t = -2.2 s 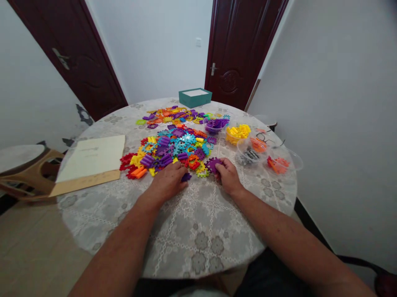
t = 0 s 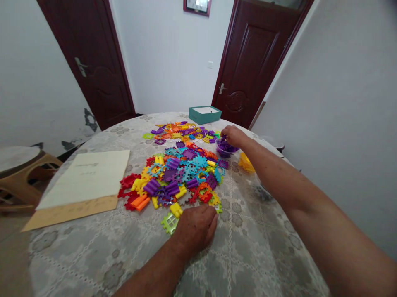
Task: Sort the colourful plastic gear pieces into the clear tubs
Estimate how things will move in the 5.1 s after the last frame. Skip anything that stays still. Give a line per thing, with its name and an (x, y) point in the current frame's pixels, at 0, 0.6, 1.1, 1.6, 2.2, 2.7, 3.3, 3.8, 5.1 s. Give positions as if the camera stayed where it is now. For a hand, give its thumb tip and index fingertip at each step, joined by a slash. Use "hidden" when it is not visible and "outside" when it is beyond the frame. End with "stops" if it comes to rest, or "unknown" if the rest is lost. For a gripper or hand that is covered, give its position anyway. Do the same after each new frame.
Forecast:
small red plastic piece: (205, 196) (205, 196) (205, 196) (205, 196) (205, 196) (218, 199) (222, 195) (224, 192) (231, 197)
left hand: (216, 217)/(214, 221) (216, 217)/(213, 220) (215, 217)/(214, 219) (192, 193)/(195, 191) (204, 204)/(204, 199) (213, 208)/(212, 204) (205, 200)/(204, 186) (208, 200)/(205, 186) (211, 203)/(207, 188)
right hand: (227, 138)/(221, 137) (224, 140)/(220, 136) (231, 144)/(224, 139) (223, 205)/(217, 194) (212, 207)/(211, 196) (216, 209)/(218, 198) (223, 202)/(221, 190) (225, 200)/(222, 188) (230, 206)/(227, 194)

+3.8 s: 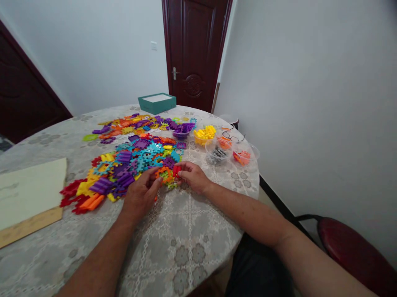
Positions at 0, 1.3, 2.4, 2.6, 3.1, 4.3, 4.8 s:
small red plastic piece: (177, 169) (182, 171) (247, 143) (239, 154) stops
orange gear frame: (164, 174) (164, 176) (166, 177) (167, 177) (169, 177) (175, 185) (177, 180)
left hand: (160, 179)/(158, 169) (164, 181)/(161, 171) (165, 182)/(163, 170) (165, 182)/(162, 170) (168, 183)/(165, 172) (172, 185)/(173, 182) (170, 184)/(170, 180)
right hand: (176, 174)/(175, 166) (182, 178)/(179, 169) (248, 145)/(246, 137) (252, 143)/(249, 135) (195, 177)/(189, 171) (179, 187)/(178, 186) (185, 180)/(180, 172)

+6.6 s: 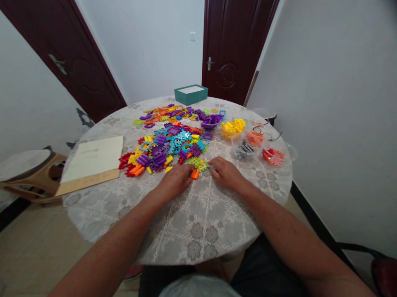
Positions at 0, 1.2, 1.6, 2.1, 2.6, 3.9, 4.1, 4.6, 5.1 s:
lime gear with white label: (198, 164) (198, 164) (206, 167) (201, 162) (192, 168) (174, 164) (175, 162) (182, 159) (184, 157)
lime green gear frame: hidden hidden (186, 161) (193, 164) (194, 169) hidden hidden hidden hidden
left hand: (192, 177)/(196, 171) (189, 166)/(190, 166) (186, 160)/(187, 156) (190, 161)/(193, 157) (195, 170)/(198, 159) (181, 159)/(185, 153) (181, 158)/(185, 152) (188, 165)/(186, 152) (188, 163)/(188, 152)
right hand: (211, 170)/(207, 165) (204, 176)/(206, 171) (206, 174)/(206, 163) (208, 167)/(207, 160) (203, 177)/(199, 163) (211, 147)/(208, 150) (212, 145)/(214, 153) (212, 144)/(210, 149) (208, 142)/(208, 142)

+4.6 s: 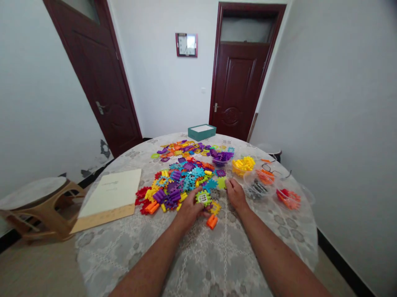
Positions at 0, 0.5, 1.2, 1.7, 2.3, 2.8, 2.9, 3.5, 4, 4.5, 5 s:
lime gear with white label: (203, 198) (205, 196) (202, 194) (205, 198) (209, 201) (207, 196) (208, 195) (253, 154) hidden hidden hidden
lime green gear: (221, 182) (218, 182) (214, 184) (210, 197) (213, 201) (209, 195) (209, 194) (253, 152) (250, 157) stops
left hand: (205, 203)/(202, 188) (207, 201)/(205, 188) (206, 199)/(198, 183) (207, 202)/(204, 186) (207, 203)/(204, 189) (206, 201)/(201, 185) (205, 201)/(200, 184) (203, 201)/(204, 195) (204, 202)/(207, 198) stops
right hand: (227, 180)/(225, 185) (224, 179)/(223, 178) (220, 182)/(219, 183) (213, 192)/(214, 192) (209, 201)/(210, 198) (206, 197)/(209, 193) (207, 196)/(209, 193) (252, 155)/(253, 151) (257, 143)/(258, 142) (228, 174)/(223, 173) (216, 200)/(215, 190)

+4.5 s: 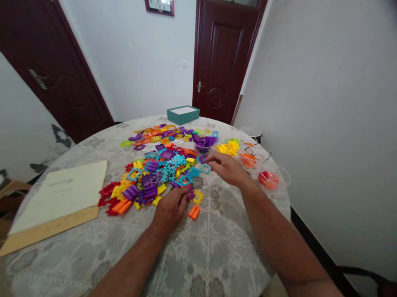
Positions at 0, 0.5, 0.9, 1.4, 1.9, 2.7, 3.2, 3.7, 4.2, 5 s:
magenta-purple gear piece: (189, 192) (188, 193) (188, 193) (188, 193) (192, 202) (190, 205) stops
left hand: (185, 197)/(189, 193) (184, 198)/(187, 191) (185, 201)/(188, 188) (187, 199)/(188, 184) (192, 209)/(192, 189) (182, 190)/(181, 191) (178, 190)/(177, 183) (176, 193)/(176, 183) (176, 188)/(175, 178) (150, 179)/(152, 172)
right hand: (210, 164)/(205, 163) (198, 191)/(196, 180) (203, 186)/(200, 184) (204, 176)/(208, 183) (201, 186)/(206, 186) (196, 181)/(194, 182) (206, 178)/(206, 173) (204, 175)/(204, 166) (197, 183)/(194, 175) (234, 160)/(236, 157)

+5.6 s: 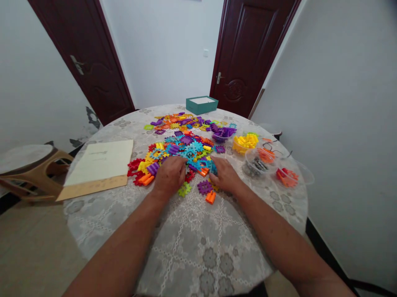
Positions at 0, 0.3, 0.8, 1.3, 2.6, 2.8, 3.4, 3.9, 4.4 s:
light blue gear frame: hidden hidden (201, 173) hidden (190, 172) stops
light blue gear frame: hidden hidden hidden hidden (209, 163) (205, 165) (200, 173) (192, 171) (194, 173)
left hand: (185, 166)/(189, 162) (194, 173)/(200, 172) (197, 176)/(201, 173) (202, 179)/(204, 179) (190, 177)/(190, 168) (191, 178)/(191, 168) (194, 180)/(193, 168) (190, 176)/(188, 164) (192, 180)/(192, 166)
right hand: (211, 173)/(208, 158) (210, 172)/(209, 164) (222, 159)/(219, 156) (194, 194)/(190, 173) (214, 161)/(211, 158) (210, 164)/(207, 160) (205, 171)/(201, 167) (223, 162)/(219, 158) (217, 171)/(213, 160)

